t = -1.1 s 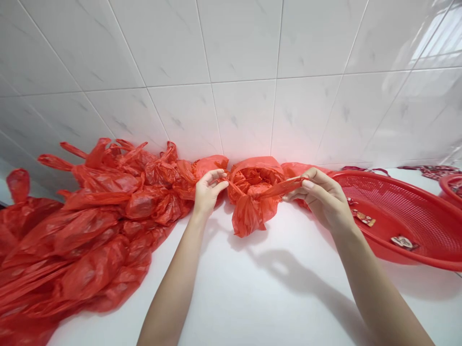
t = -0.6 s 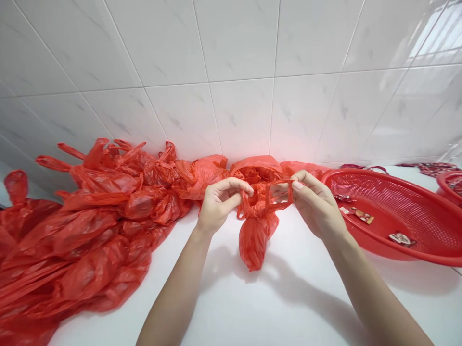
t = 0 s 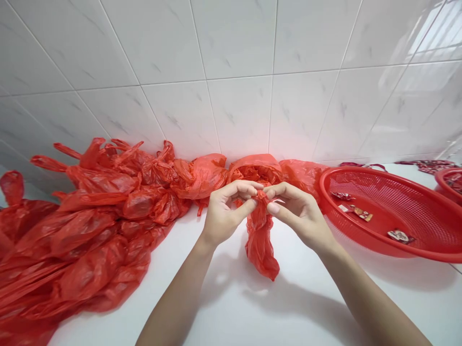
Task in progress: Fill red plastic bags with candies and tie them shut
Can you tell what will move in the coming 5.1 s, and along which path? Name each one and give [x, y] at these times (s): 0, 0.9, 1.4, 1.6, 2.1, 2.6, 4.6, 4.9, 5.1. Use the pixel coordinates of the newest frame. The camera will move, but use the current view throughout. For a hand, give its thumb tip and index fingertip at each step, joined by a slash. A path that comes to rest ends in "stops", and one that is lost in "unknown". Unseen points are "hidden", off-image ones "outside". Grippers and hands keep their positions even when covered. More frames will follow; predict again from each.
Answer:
red plastic bag: [261, 238] [245, 240] [242, 238] [251, 243] [247, 243] [244, 236] hidden [47, 200] [47, 200]
left hand: [258, 199]/[258, 199] [221, 172]/[213, 171] [234, 180]/[230, 175] [223, 176]/[216, 169] [220, 172]/[212, 165] [213, 179]/[211, 165] unknown
right hand: [267, 204]/[266, 203] [236, 232]/[238, 227] [235, 227]/[243, 229] [236, 226]/[251, 230] [241, 222]/[244, 229] [241, 219]/[244, 229] [277, 239]/[278, 244] stops

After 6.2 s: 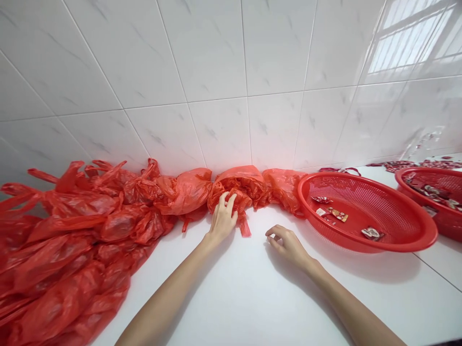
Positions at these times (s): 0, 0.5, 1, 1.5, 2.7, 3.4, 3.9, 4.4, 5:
red plastic bag: [238, 205] [251, 197] [253, 217] [251, 241] [255, 242] [253, 237] [256, 231] [260, 234] [257, 242]
left hand: [233, 210]/[237, 195] [236, 201]/[234, 196] [238, 214]/[240, 216] [245, 242]/[247, 221] [233, 233]/[231, 243] [228, 244]/[239, 234] [239, 235]/[243, 233] [240, 240]/[239, 242] [233, 245]/[232, 245]
right hand: [271, 239]/[265, 240] [269, 227]/[274, 210] [273, 223]/[276, 210] [277, 222]/[281, 210] [283, 232]/[272, 229] [266, 239]/[272, 240] [266, 230]/[266, 224] [280, 236]/[273, 217] [275, 241]/[269, 212]

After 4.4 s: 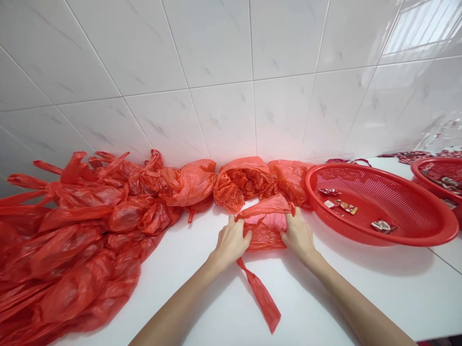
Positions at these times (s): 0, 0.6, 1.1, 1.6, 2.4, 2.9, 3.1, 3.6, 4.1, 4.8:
red plastic bag: [265, 225] [263, 233] [261, 229] [256, 227] [261, 227] [260, 228] [258, 227] [272, 237] [275, 236] [272, 234]
left hand: [246, 231]/[245, 233] [238, 236]/[238, 235] [233, 244]/[236, 238] [234, 243]/[236, 237] [229, 240]/[246, 221] [233, 231]/[232, 209] [231, 225]/[237, 214] [240, 216]/[242, 226] [225, 245]/[221, 247] [218, 264]/[236, 271]
right hand: [286, 227]/[278, 208] [281, 232]/[275, 204] [291, 236]/[279, 218] [278, 228]/[267, 223] [278, 234]/[278, 226] [280, 226]/[277, 229] [278, 224]/[276, 229] [258, 238]/[250, 228] [252, 234]/[250, 208] [250, 213]/[250, 209]

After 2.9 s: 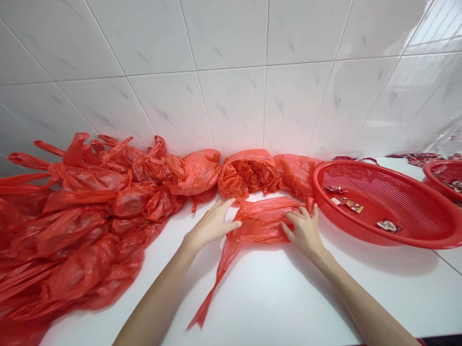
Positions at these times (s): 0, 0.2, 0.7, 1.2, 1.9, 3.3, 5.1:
red plastic bag: [264, 221] [262, 220] [278, 231] [281, 230] [278, 228] stops
left hand: [238, 222]/[237, 200] [236, 216]/[241, 206] [245, 208]/[247, 218] [231, 236]/[227, 237] [223, 253]/[241, 261] [233, 213]/[239, 208] [231, 225]/[238, 219]
right hand: [284, 220]/[281, 223] [283, 219]/[280, 223] [263, 231]/[255, 220] [258, 227]/[256, 200] [256, 205]/[256, 202] [342, 188]/[363, 174] unknown

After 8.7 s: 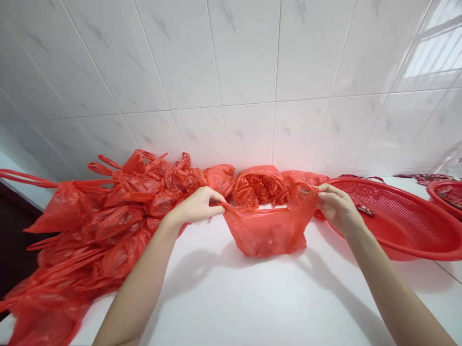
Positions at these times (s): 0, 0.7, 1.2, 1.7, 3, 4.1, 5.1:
red plastic bag: [269, 231] [268, 234] [265, 229] [257, 223] [256, 211] [260, 223] [263, 222]
left hand: [222, 212]/[224, 218] [221, 254]/[230, 219] [222, 208]/[219, 224] [232, 219]/[214, 231] [200, 169]/[193, 192] [213, 220]/[224, 216] [221, 188]/[220, 190]
right hand: [316, 191]/[320, 193] [308, 208]/[297, 188] [292, 189]/[285, 193] [273, 168]/[272, 177] [286, 177]/[285, 182] [286, 182]/[281, 187] [287, 192]/[274, 190]

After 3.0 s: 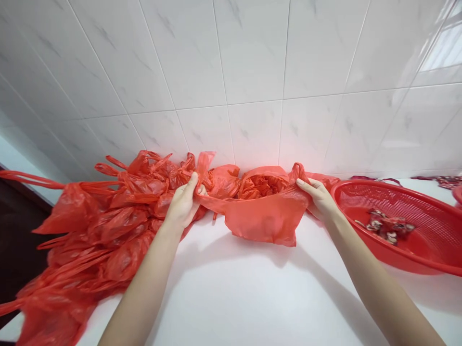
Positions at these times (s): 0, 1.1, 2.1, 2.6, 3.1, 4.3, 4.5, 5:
red plastic bag: [263, 217] [267, 229] [270, 228] [269, 220] [273, 240] stops
left hand: [204, 172]/[196, 195] [217, 225]/[229, 220] [226, 191]/[225, 193] [233, 177]/[234, 181] [271, 202]/[270, 209] [269, 204]/[258, 215] [268, 207]/[261, 211] [271, 207]/[258, 218]
right hand: [295, 180]/[294, 186] [296, 185]/[290, 191] [296, 197]/[282, 193] [298, 181]/[290, 190] [269, 201]/[273, 209] [271, 215]/[266, 212] [272, 214]/[265, 207] [270, 209]/[270, 203]

